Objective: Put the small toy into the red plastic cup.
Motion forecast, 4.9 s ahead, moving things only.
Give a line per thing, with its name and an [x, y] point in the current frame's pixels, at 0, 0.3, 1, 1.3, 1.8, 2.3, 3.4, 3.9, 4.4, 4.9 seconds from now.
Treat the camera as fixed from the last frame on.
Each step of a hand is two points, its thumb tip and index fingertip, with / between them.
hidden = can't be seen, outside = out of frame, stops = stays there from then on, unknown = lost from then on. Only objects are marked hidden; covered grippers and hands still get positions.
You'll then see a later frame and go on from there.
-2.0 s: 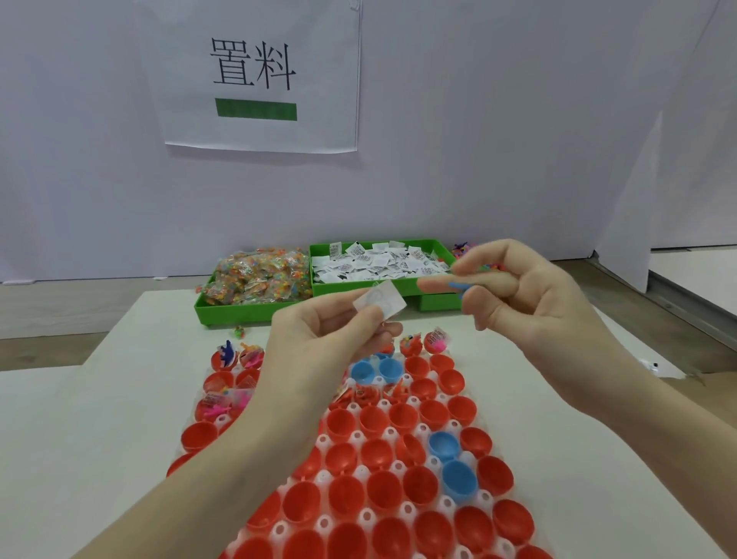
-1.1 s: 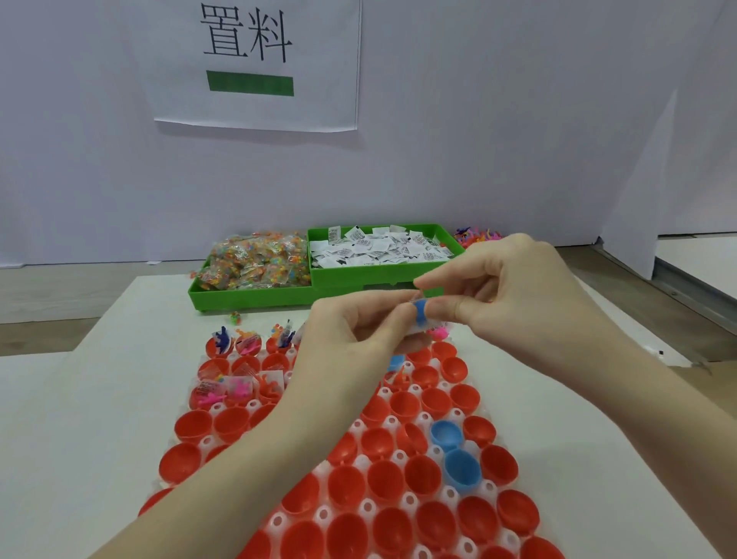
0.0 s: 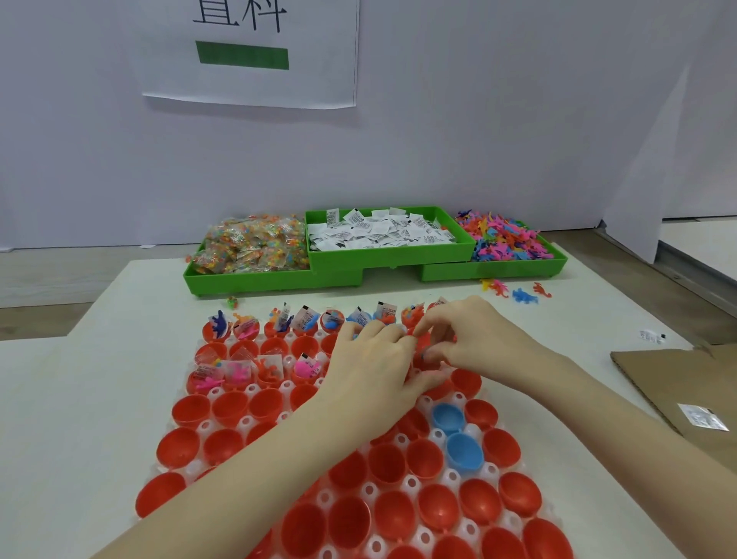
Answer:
small blue toy: [428, 348] [428, 358] [429, 360] stops
clear bag of colorful candy: hidden hidden hidden hidden hidden hidden [230, 242] [261, 262] [278, 281] [308, 287]
left hand: [448, 364]/[420, 333] [447, 369]/[426, 354] [449, 374]/[431, 361] [354, 272]/[345, 299] [254, 250]/[226, 283] [246, 259]/[230, 264] [231, 220]/[247, 239] [247, 230]/[266, 252] [266, 242]/[288, 264] [295, 253]/[316, 276]
right hand: [419, 354]/[408, 339] [425, 355]/[415, 350] [426, 357]/[410, 334] [448, 352]/[431, 325] [482, 246]/[494, 238] [496, 240]/[496, 235] [426, 234]/[440, 233] [439, 185]/[453, 199] [428, 225]/[430, 222] [429, 180]/[434, 181]

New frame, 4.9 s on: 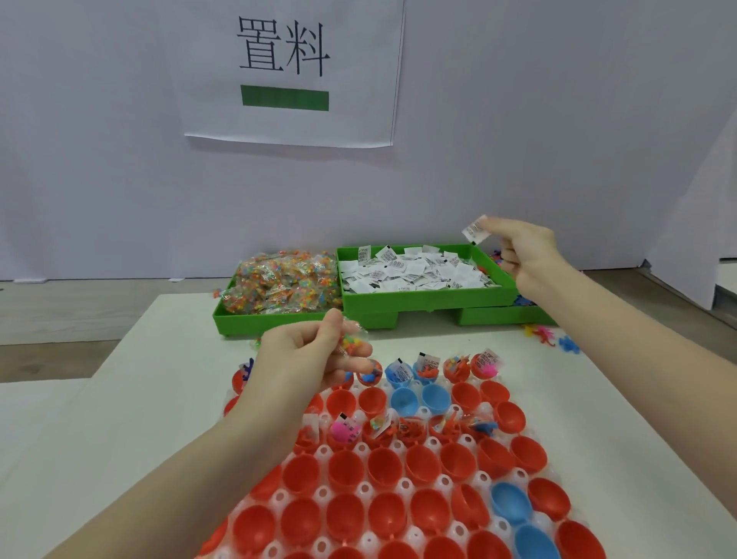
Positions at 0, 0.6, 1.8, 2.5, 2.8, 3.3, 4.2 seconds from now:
small pink toy: hidden [549, 341] [521, 347] [495, 320] [490, 352] [498, 398] [503, 409]
small white packet: [476, 232] [487, 351] [540, 377] [518, 328] [498, 364] hidden hidden
left hand: [339, 304]/[362, 330] [497, 357]/[508, 356] [545, 391]/[578, 399] [530, 351]/[538, 347] [502, 360]/[478, 350] [514, 417]/[484, 403] [542, 432]/[512, 393]
right hand: [474, 222]/[479, 224] [492, 328]/[478, 322] [572, 333]/[528, 327] [514, 345]/[511, 315] [502, 355]/[504, 355] [507, 398]/[502, 400] [514, 418]/[487, 373]

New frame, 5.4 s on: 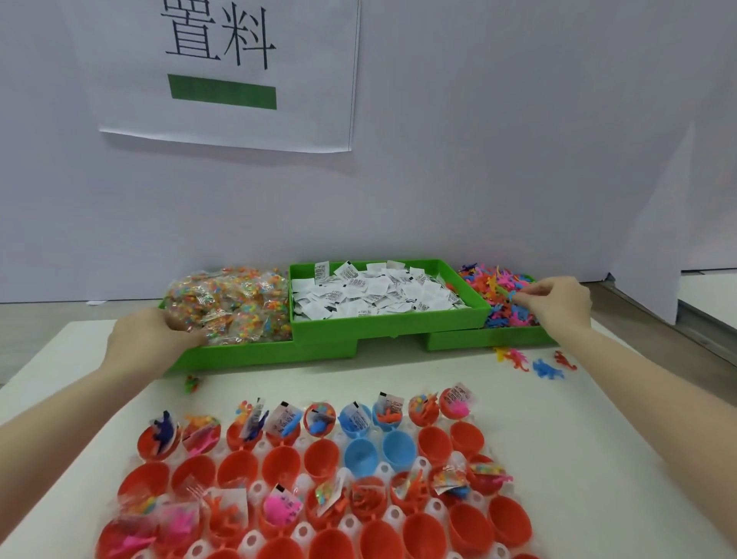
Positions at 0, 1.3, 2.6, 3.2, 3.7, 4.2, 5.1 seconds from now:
small light blue toy: [515, 295] hidden [314, 456] [325, 418] [99, 507] outside outside
small white packet: hidden hidden [247, 478] [151, 456] [147, 409] [73, 451] hidden
left hand: [206, 331]/[186, 340] [96, 347]/[121, 343] [196, 545]/[256, 510] unknown
right hand: [511, 291]/[519, 290] [428, 267]/[452, 279] [182, 512]/[205, 545] [234, 373]/[124, 371] [78, 444]/[62, 349] outside outside

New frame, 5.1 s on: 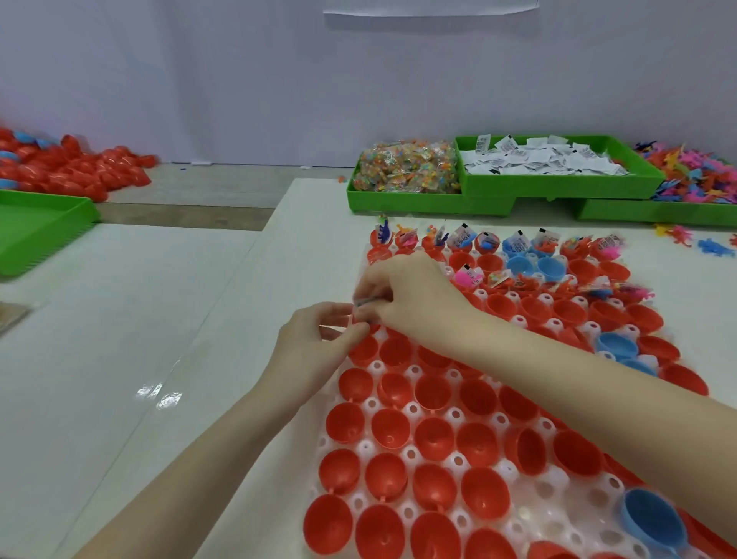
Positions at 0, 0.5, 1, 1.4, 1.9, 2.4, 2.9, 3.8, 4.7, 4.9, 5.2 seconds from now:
small light blue toy: [366, 302] [364, 311] [363, 318] [364, 312] [364, 316] [369, 324] stops
left hand: [368, 316]/[363, 301] [373, 318]/[380, 314] [367, 318]/[376, 328] [368, 310]/[374, 304] [363, 300]/[376, 306] [366, 313]/[374, 324] [346, 295]/[354, 298] [391, 188]/[411, 228] [423, 208]/[429, 238] [421, 211]/[435, 237] [418, 238]/[431, 239]
right hand: [356, 304]/[347, 293] [366, 309]/[349, 308] [377, 306]/[347, 309] [370, 318]/[359, 291] [365, 302]/[356, 306] [364, 309]/[364, 318] [446, 198]/[444, 208] [426, 242]/[426, 233] [426, 226]/[414, 226] [427, 219]/[418, 220] [427, 230]/[414, 233]

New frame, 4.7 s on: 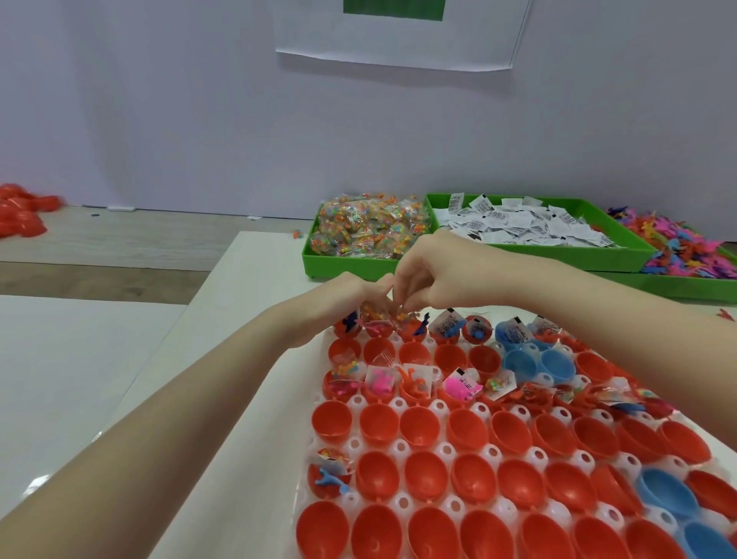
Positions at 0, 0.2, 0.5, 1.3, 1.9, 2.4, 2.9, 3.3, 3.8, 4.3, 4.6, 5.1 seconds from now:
clear bag of orange candy: [402, 311] [409, 309] [406, 324] [408, 327] [410, 329] [410, 329] [410, 329] [410, 329] [410, 329] [410, 329] hidden hidden
small white packet: hidden hidden hidden hidden hidden hidden [491, 203] [415, 297] [425, 288] [420, 288] [411, 319] hidden
small white packet: hidden hidden hidden hidden hidden hidden hidden hidden [410, 288] [388, 282] [395, 255] [408, 211]
left hand: [398, 283]/[408, 325] [396, 289]/[414, 322] [392, 321]/[410, 324] [395, 326]/[416, 312] [392, 315]/[411, 316] [408, 283]/[412, 289] [417, 302]/[422, 292] [428, 342]/[413, 309] [434, 308]/[422, 309] [384, 266]/[385, 270] [389, 296]/[385, 303] [397, 200]/[402, 216]
right hand: [403, 306]/[387, 307] [404, 299]/[392, 301] [404, 313]/[388, 317] [395, 328]/[396, 317] [397, 269]/[407, 274] [507, 229]/[515, 231] [489, 190]/[495, 194] [418, 294]/[403, 286] [424, 280]/[417, 280] [418, 281]/[409, 280] [407, 312]/[398, 321] [398, 308]/[387, 315]

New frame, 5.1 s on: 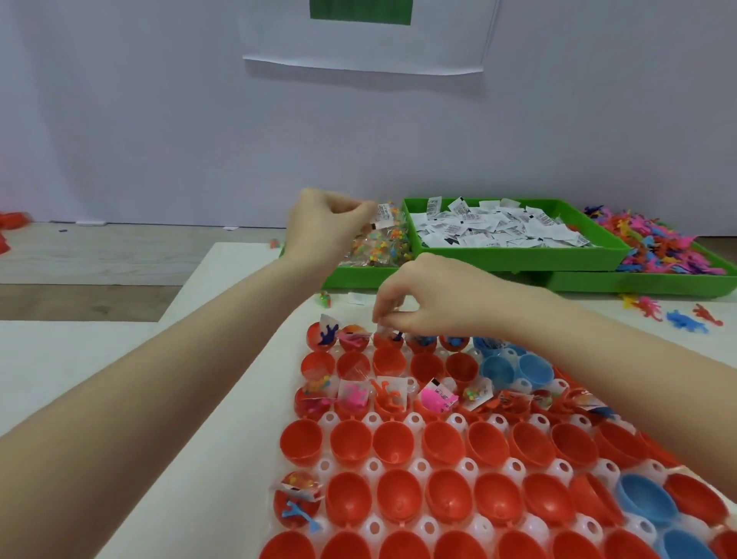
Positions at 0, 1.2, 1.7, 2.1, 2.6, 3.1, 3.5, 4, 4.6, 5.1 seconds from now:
small white packet: hidden hidden [393, 328] [392, 327] [391, 327] [380, 321] [381, 319] hidden hidden [362, 328]
left hand: [373, 205]/[378, 221] [411, 357]/[386, 335] [402, 364]/[388, 340] [399, 361]/[382, 343] [404, 362]/[376, 338] [406, 349]/[407, 320] [398, 326]/[401, 328] [400, 333]/[392, 339] unknown
right hand: [376, 316]/[365, 323] [378, 303]/[364, 297] [386, 325]/[364, 330] [395, 344]/[375, 327] [410, 311]/[364, 315] [453, 272]/[425, 278] [512, 253]/[493, 256] [564, 271]/[542, 269] unknown

